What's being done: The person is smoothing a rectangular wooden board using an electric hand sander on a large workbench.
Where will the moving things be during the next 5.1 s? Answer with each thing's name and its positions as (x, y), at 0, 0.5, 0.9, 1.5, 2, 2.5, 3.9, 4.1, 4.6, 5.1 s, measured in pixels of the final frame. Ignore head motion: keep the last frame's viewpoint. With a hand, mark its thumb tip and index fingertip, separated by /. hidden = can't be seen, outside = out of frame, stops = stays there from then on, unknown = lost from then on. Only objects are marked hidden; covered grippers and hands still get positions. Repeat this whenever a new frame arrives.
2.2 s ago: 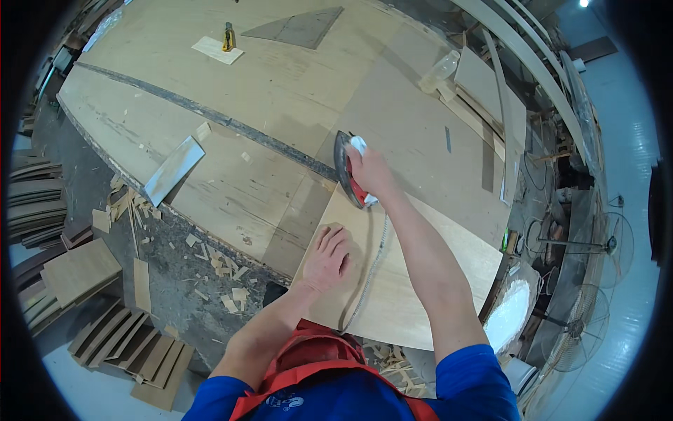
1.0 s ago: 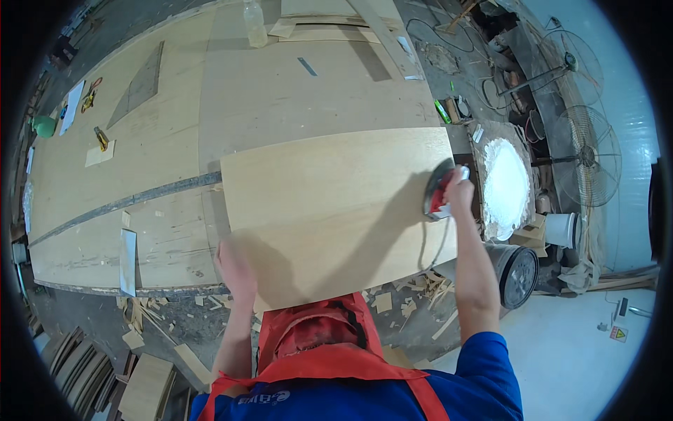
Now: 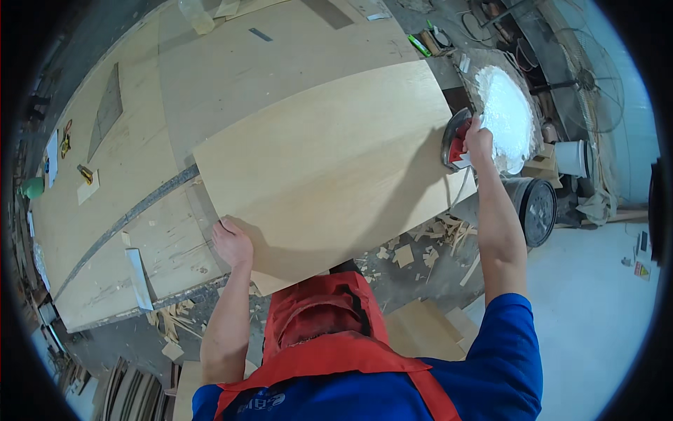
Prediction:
red and white electric iron: (459, 140) (281, 230) (405, 195) (343, 223) (409, 209) (446, 207) (245, 234) (268, 198) (237, 165) (210, 148)
left hand: (226, 219)/(226, 224) (210, 209)/(223, 212) (222, 210)/(222, 216) (224, 201)/(223, 208) (218, 198)/(217, 204) (220, 201)/(218, 205) (196, 259)/(196, 264) stops
right hand: (469, 114)/(462, 139) (279, 234)/(298, 235) (410, 177)/(410, 196) (343, 226)/(349, 234) (415, 207)/(411, 218) (464, 200)/(451, 206) (238, 221)/(262, 221) (252, 181)/(274, 189) (219, 139)/(243, 156) (186, 141)/(212, 132)

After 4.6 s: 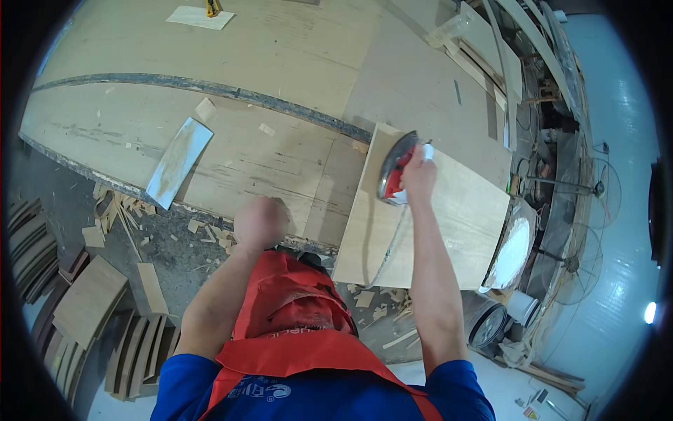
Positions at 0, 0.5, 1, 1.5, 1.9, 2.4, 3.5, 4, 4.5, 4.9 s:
red and white electric iron: (400, 168) (388, 134) (341, 248) (454, 265) (388, 215) (474, 238) (416, 183) (446, 190) (469, 193) (418, 168)
left hand: (274, 202)/(267, 205) (274, 202)/(267, 205) (275, 198)/(268, 202) (267, 189)/(259, 196) (263, 189)/(255, 198) (266, 194)/(260, 203) (265, 198)/(258, 210) stops
right hand: (414, 143)/(404, 166) (383, 110)/(397, 125) (333, 259)/(350, 259) (465, 255)/(453, 268) (381, 215)/(379, 222) (487, 220)/(469, 229) (431, 178)/(422, 187) (458, 179)/(452, 192) (479, 178)/(467, 194) (426, 160)/(420, 170)

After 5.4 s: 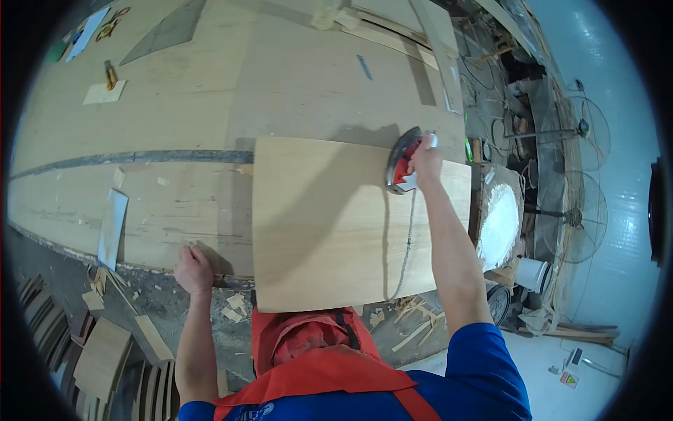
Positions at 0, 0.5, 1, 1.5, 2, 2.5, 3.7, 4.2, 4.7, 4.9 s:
red and white electric iron: (406, 161) (252, 156) (471, 174) (340, 147) (373, 155) (457, 180) (459, 211) (233, 226) (442, 226) (451, 239)
left hand: (193, 244)/(193, 254) (191, 243)/(193, 253) (185, 243)/(184, 251) (190, 244)/(190, 254) (183, 245)/(181, 253) (190, 244)/(189, 253) (187, 244)/(186, 251) (188, 239)/(190, 248) (183, 242)/(184, 251) (182, 235)/(183, 244)
right hand: (427, 132)/(413, 154) (239, 128)/(248, 132) (467, 155)/(468, 158) (334, 124)/(339, 144) (368, 136)/(370, 153) (476, 158)/(462, 173) (479, 192)/(462, 208) (237, 228)/(254, 228) (457, 211)/(443, 228) (468, 226)/(453, 239)

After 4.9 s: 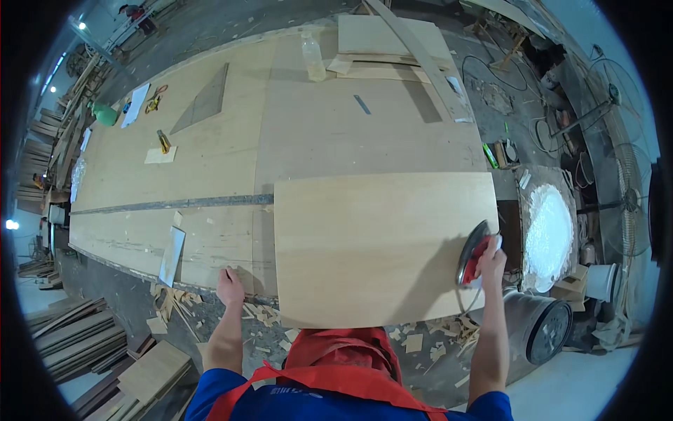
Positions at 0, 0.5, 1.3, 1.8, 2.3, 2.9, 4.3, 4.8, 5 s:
red and white electric iron: (475, 255) (409, 294) (444, 306) (446, 318) (441, 327) (442, 328) (428, 303) (436, 297) (444, 308)
clear plastic bottle: (313, 57) (313, 57) (315, 126) (408, 181) (401, 175) (364, 190) (316, 99) (323, 100) (323, 100)
left hand: (227, 268)/(229, 275) (313, 105)/(318, 95) (307, 123)/(315, 127) (402, 203)/(398, 182) (400, 205)/(400, 187) (377, 215)/(376, 199) (306, 102)/(325, 113) (363, 192)/(356, 164) (398, 202)/(393, 171)
right hand: (492, 237)/(479, 255) (423, 292)/(417, 306) (461, 308)/(448, 321) (462, 321)/(449, 334) (457, 330)/(443, 342) (456, 330)/(444, 342) (444, 302)/(434, 319) (453, 295)/(443, 311) (461, 307)/(450, 322)

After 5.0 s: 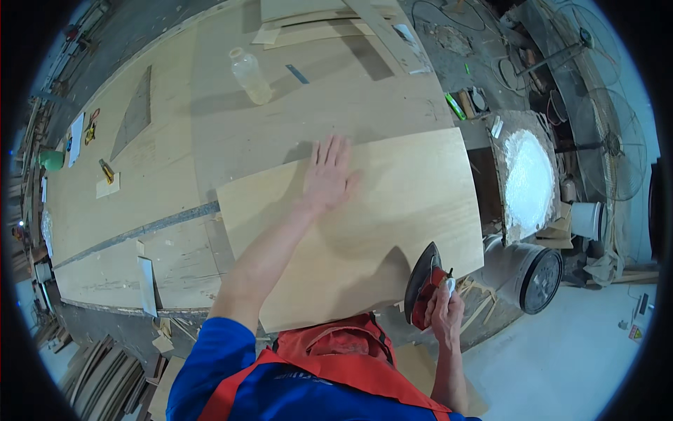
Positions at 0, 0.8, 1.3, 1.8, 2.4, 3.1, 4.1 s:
red and white electric iron: (426, 286) (435, 301) (432, 297) (434, 306) (424, 296) (442, 269) (423, 280)
left hand: (357, 175)/(346, 141) (369, 187)/(358, 151) (353, 242)/(356, 204) (396, 167)/(391, 133) (398, 206)/(397, 171) (205, 281)/(206, 286) (190, 281)/(192, 288)
right hand: (444, 284)/(434, 300) (456, 301)/(443, 315) (453, 297)/(441, 311) (456, 305)/(443, 320) (441, 292)/(432, 306) (449, 256)/(446, 271) (435, 266)/(426, 279)

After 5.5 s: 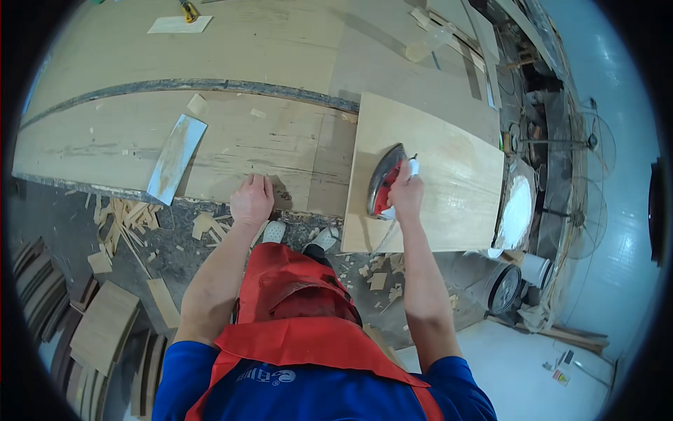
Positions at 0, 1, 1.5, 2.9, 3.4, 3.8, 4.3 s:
red and white electric iron: (389, 182) (354, 158) (428, 234) (413, 189) (422, 180) (456, 185) (496, 195)
right hand: (397, 162)/(389, 184) (353, 144)/(364, 154) (440, 224)/(430, 237) (418, 180)/(414, 193) (430, 167)/(423, 183) (463, 174)/(455, 191) (505, 183)/(497, 197)

